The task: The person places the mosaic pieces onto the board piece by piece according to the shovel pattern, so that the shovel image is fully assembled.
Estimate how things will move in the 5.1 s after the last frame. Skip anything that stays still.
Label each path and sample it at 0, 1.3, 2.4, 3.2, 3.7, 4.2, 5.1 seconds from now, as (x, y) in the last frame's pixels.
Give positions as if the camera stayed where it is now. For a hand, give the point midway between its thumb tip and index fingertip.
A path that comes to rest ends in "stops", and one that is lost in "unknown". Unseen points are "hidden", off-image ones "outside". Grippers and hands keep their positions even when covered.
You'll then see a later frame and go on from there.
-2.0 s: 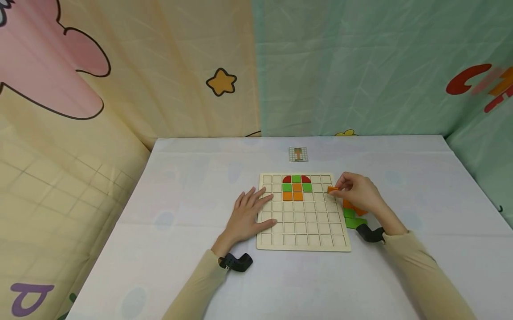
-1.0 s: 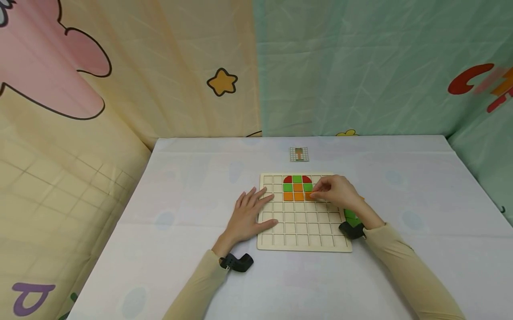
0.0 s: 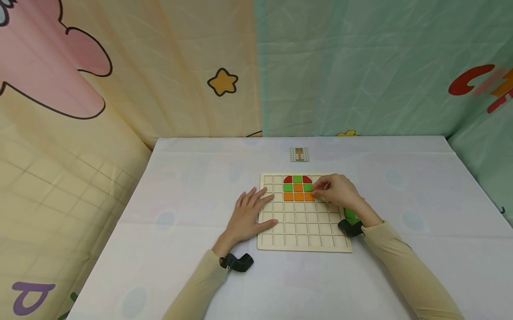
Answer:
orange square tile: hidden (358, 204) (360, 199) (362, 199) (362, 199) (362, 197) (357, 192)
right hand: (313, 193) (352, 199) (358, 198) (362, 200) (360, 199) (361, 197) (360, 193)

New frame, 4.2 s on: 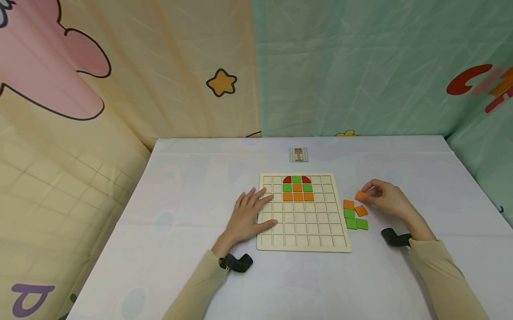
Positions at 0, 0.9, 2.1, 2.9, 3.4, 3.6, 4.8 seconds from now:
orange square tile: (362, 196) (356, 192) (315, 194) (301, 206) stops
right hand: (361, 197) (359, 193) (317, 194) (301, 205) (301, 206) (301, 206) (338, 194)

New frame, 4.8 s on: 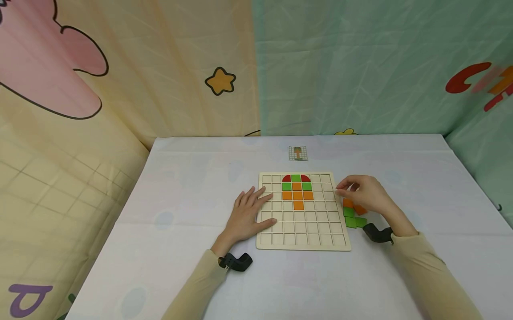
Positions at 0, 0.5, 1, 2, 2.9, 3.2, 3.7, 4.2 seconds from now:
orange square tile: (348, 204) (348, 204) (348, 202) (349, 200) (352, 199) (351, 197) (341, 198) (324, 197)
right hand: (337, 193) (345, 198) (345, 203) (346, 202) (349, 198) (349, 196) (339, 197) (325, 200)

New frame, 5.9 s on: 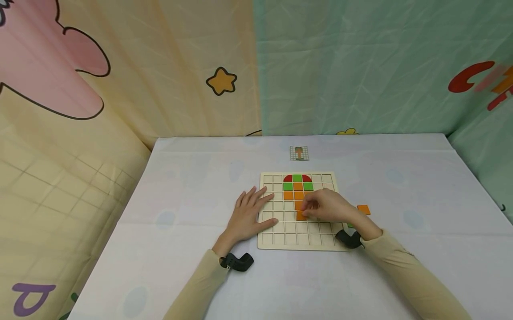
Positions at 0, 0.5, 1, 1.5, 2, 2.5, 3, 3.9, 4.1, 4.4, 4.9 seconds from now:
right hand: (302, 215) (301, 215) (301, 215) (302, 214) (322, 210) (347, 206) (356, 208) (362, 208) (363, 209) (363, 208) (359, 206)

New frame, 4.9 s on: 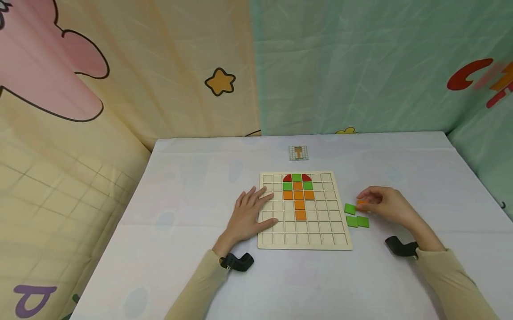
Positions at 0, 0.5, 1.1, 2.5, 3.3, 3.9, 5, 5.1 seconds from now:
orange square tile: (362, 204) (341, 208) (312, 223) (302, 227) stops
right hand: (358, 205) (339, 213) (310, 222) (301, 226) (321, 213) (348, 208) stops

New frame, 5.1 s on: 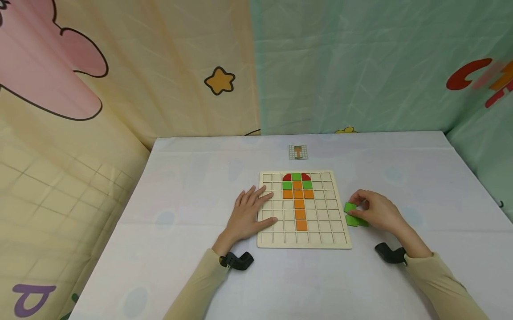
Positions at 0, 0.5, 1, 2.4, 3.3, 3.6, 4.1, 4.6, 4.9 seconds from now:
green square tile: (350, 208) (349, 204) (333, 211) (290, 235) stops
right hand: (349, 210) (350, 206) (333, 214) (291, 237) (290, 240) (291, 239) (317, 219) (344, 215) (348, 219)

